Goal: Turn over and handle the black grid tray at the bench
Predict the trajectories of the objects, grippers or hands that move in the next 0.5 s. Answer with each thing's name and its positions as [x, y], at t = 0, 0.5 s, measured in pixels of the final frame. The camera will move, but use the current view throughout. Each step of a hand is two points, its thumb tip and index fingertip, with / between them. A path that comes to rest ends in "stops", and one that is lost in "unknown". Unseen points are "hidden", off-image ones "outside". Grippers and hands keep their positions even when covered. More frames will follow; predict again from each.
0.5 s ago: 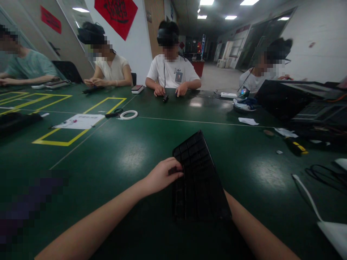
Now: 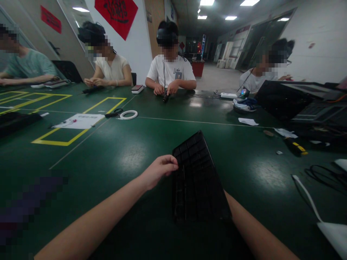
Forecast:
black grid tray: [190, 170] [182, 163]
left hand: [177, 169]/[178, 165] [169, 164]/[168, 156]

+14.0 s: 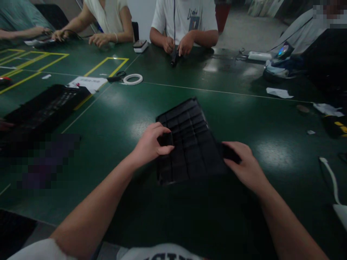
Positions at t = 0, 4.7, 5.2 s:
black grid tray: [188, 143] hidden [208, 164]
left hand: [173, 147]/[170, 136] [181, 147]/[181, 146] [191, 164]/[188, 151]

